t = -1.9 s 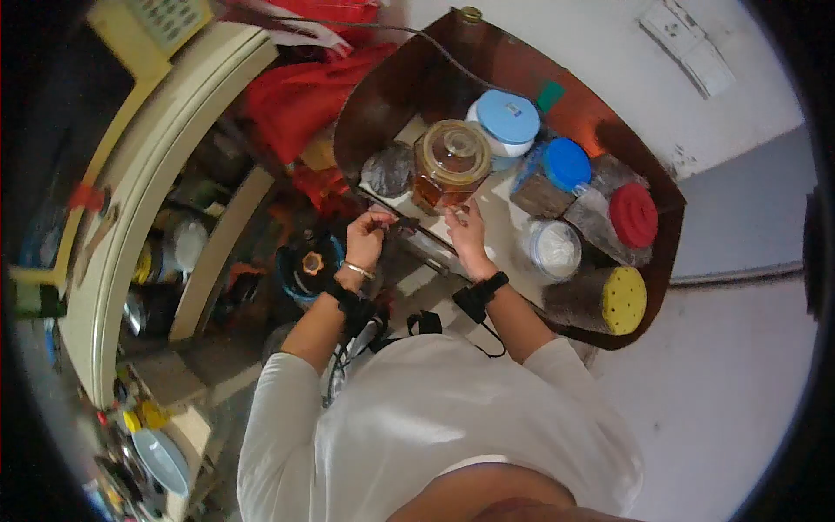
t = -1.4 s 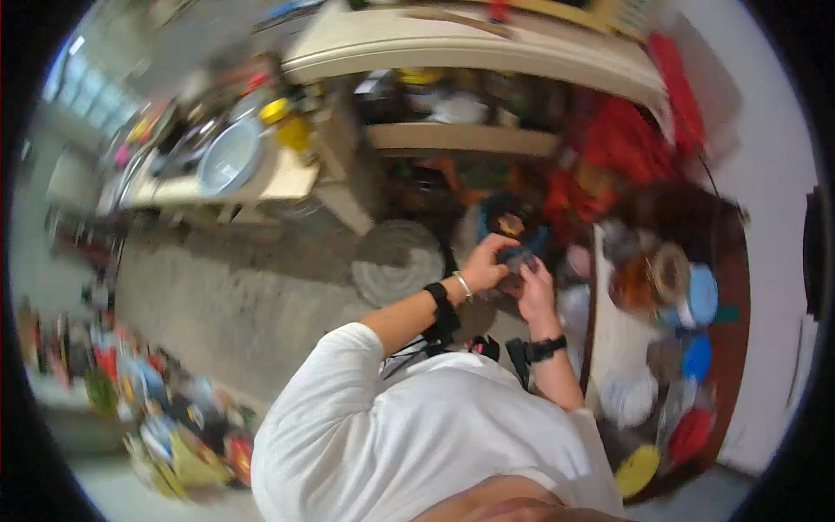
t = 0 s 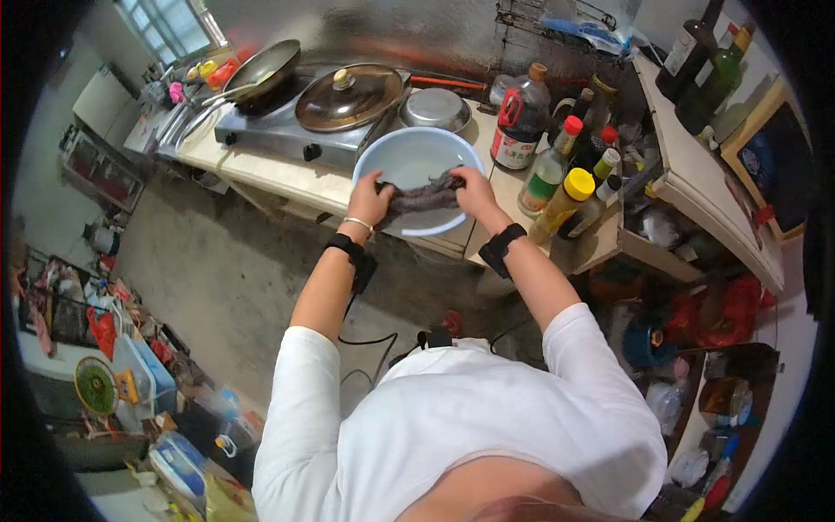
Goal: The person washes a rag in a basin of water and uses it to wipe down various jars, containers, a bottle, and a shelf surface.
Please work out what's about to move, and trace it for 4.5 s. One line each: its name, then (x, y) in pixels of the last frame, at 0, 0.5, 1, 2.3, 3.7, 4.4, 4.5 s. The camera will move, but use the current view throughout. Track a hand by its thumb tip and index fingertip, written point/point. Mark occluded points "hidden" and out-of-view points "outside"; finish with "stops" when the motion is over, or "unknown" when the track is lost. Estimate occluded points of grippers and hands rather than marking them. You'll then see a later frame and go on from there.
dark grey rag: (423, 198) (421, 205) (405, 201) (403, 197) (418, 190) (405, 155) (401, 151)
left hand: (392, 189)/(380, 173) (397, 220)/(410, 211) (413, 196)/(418, 197) (412, 186)/(417, 188) (398, 173)/(397, 179) (394, 159)/(406, 141) (397, 150)/(406, 134)
right hand: (460, 188)/(453, 167) (443, 219)/(443, 217) (404, 196)/(404, 191) (409, 188)/(411, 178) (446, 186)/(446, 183) (419, 157)/(416, 156) (413, 152)/(413, 159)

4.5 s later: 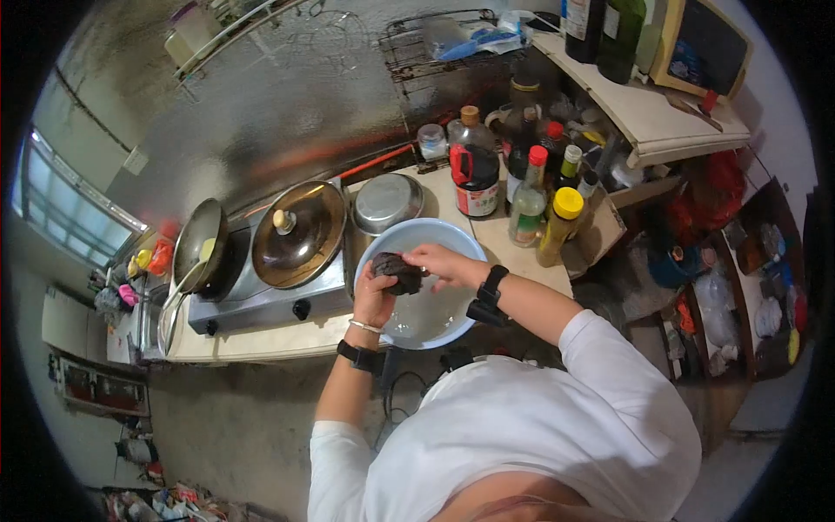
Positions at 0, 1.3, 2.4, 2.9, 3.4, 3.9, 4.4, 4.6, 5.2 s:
dark grey rag: (397, 273) (404, 292) (409, 277) (411, 284) (558, 336) (718, 384) (754, 348) (764, 301) (741, 280)
left hand: (396, 277)/(393, 255) (396, 261)/(404, 270) (413, 267)/(405, 255) (387, 303)/(389, 263) (549, 327)/(535, 337) (716, 399)/(722, 394) (723, 306)/(720, 299) (734, 270)/(731, 259) (734, 248)/(736, 231)
right hand: (407, 267)/(408, 270) (413, 300)/(417, 298) (417, 276)/(427, 276) (424, 266)/(425, 275) (569, 354)/(566, 330) (722, 384)/(717, 374) (761, 351)/(758, 346) (771, 304)/(769, 303) (737, 288)/(740, 280)

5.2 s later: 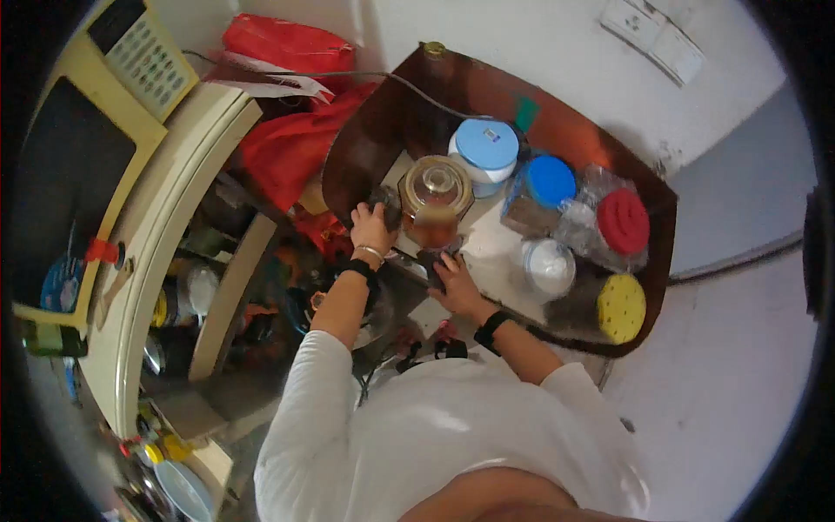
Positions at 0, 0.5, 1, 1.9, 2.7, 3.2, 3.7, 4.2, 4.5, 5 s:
dark grey rag: (436, 265) (428, 255) (373, 211) (389, 198) (436, 262) (440, 255) (443, 247) (446, 240) (437, 240) (449, 236)
glass jar of amber liquid: (434, 200) (434, 200) (434, 200) (434, 200) (434, 200) (446, 199) (438, 199) (431, 203) (420, 204) (415, 205)
small clear plastic bag with dark contents: (385, 206) (354, 234) (341, 249) (342, 272) (384, 216) hidden hidden hidden hidden (381, 216)
left hand: (392, 232)/(381, 204) (358, 258)/(344, 249) (342, 273)/(330, 266) (335, 294)/(326, 282) (384, 228)/(370, 207) (461, 214)/(453, 167) (443, 218)/(449, 168) (432, 216)/(446, 170) (418, 218)/(441, 171) (387, 221)/(378, 180)
right hand: (430, 288)/(438, 262) (422, 284)/(420, 261) (375, 241)/(371, 214) (367, 221)/(373, 204) (445, 288)/(445, 280) (451, 235)/(452, 210) (438, 232)/(441, 208) (439, 241)/(450, 221) (438, 249)/(451, 227) (423, 254)/(452, 221)

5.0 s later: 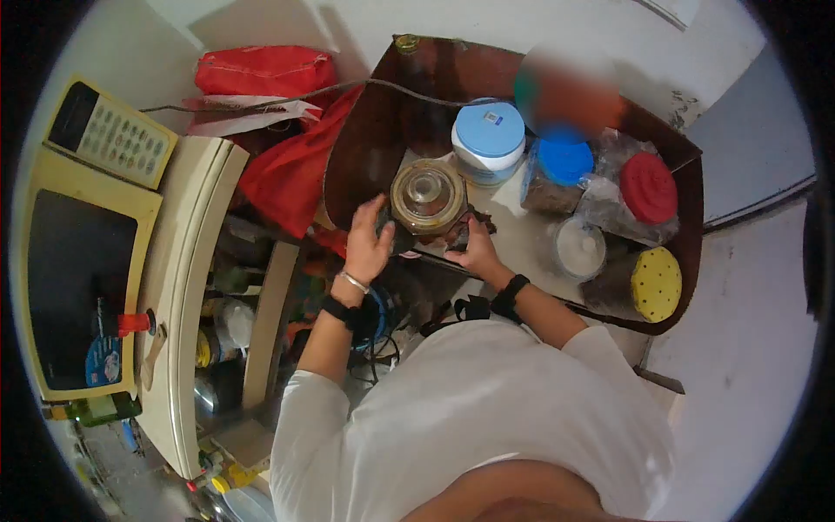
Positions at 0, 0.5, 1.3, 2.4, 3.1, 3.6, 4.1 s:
dark grey rag: (470, 230) (471, 227) (471, 213) (478, 205) (537, 197) (500, 145) (452, 129)
glass jar of amber liquid: (429, 204) (430, 201) (422, 192) (405, 177) stops
small clear plastic bag with dark contents: (393, 230) (393, 237) (398, 237) (453, 251) (478, 228) stops
white container with light blue lid: (489, 140) (489, 140) (489, 140) (489, 140) (491, 138) (508, 140) (508, 140)
left hand: (400, 233)/(382, 193) (399, 256)/(382, 227) (410, 250)/(385, 240) (460, 260)/(438, 245) (497, 140)/(452, 115) (473, 152)/(451, 128) (381, 85)/(389, 55)
right hand: (446, 253)/(470, 213) (438, 245)/(464, 210) (433, 240)/(462, 202) (477, 228)/(473, 221) (533, 216)/(541, 188) (500, 158)/(506, 135) (450, 133)/(455, 116)

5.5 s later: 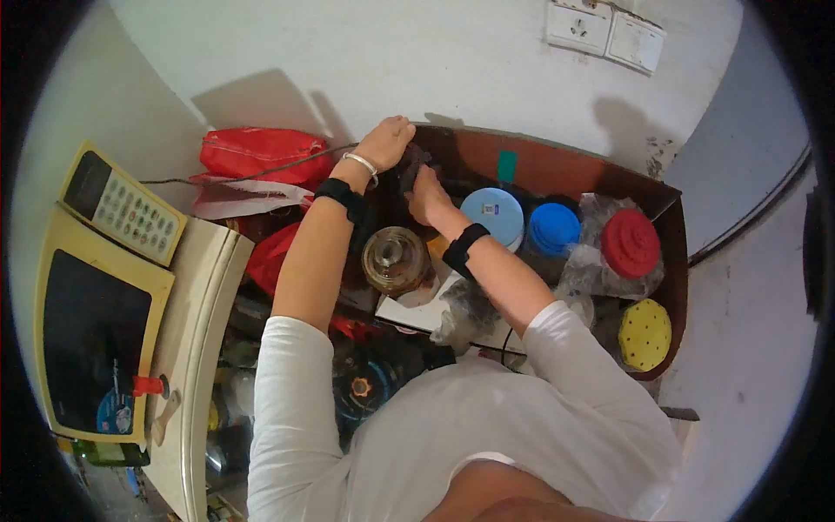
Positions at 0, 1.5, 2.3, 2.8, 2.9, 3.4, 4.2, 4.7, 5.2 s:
dark grey rag: (415, 167) (403, 209) (408, 214) (413, 147) (412, 153) (424, 183) (415, 205) (431, 243) (427, 208)
tall dark glass bottle: (403, 176) (409, 173) (405, 174) (406, 180) (407, 178) (416, 183) (409, 184) (415, 193) (408, 184)
left hand: (410, 120)/(406, 125) (413, 135)/(414, 127) (412, 135)/(417, 127) (410, 132)/(389, 136) (410, 135)/(394, 136) (413, 166)/(413, 161) (408, 146)/(402, 153) (411, 152)/(405, 157) (411, 160)/(397, 158)
right hand: (406, 189)/(413, 171) (428, 229)/(428, 226) (431, 232)/(428, 230) (408, 150)/(403, 141) (415, 154)/(409, 153) (437, 186)/(439, 182) (421, 216)/(433, 194) (426, 250)/(424, 228) (436, 197)/(424, 198)

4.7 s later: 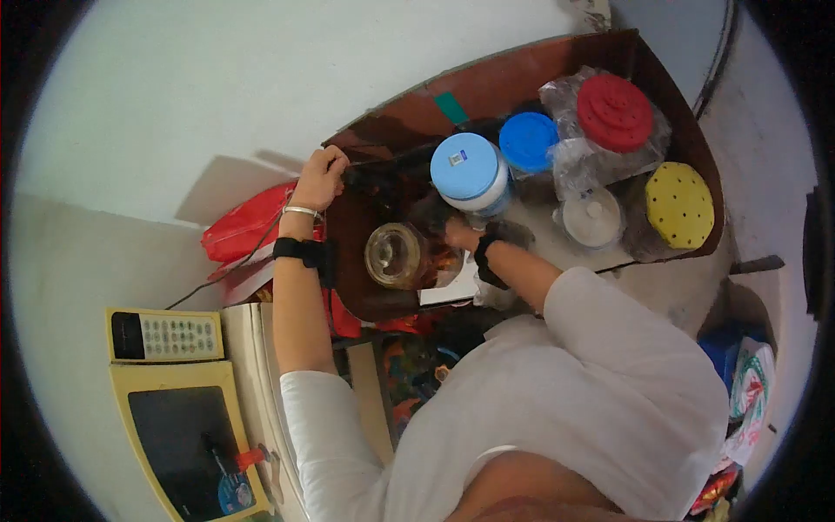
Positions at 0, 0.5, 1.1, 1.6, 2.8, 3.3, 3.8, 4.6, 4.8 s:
dark grey rag: (432, 217) (395, 194) (408, 200) (365, 186) (395, 193) (423, 203) (395, 195) (422, 195) (428, 205)
left hand: (345, 157)/(345, 164) (349, 164)/(339, 169) (345, 169)/(337, 169) (343, 171)/(336, 164) (363, 174)/(357, 163) (356, 166)/(342, 167) (343, 155)/(331, 168) (339, 153)/(331, 161) (333, 148)/(326, 154)
right hand: (430, 225)/(418, 207) (395, 180)/(389, 186) (418, 189)/(417, 186) (349, 169)/(348, 176) (387, 198)/(378, 164) (422, 214)/(421, 191) (393, 186)/(389, 176) (416, 193)/(408, 197) (426, 206)/(417, 208)

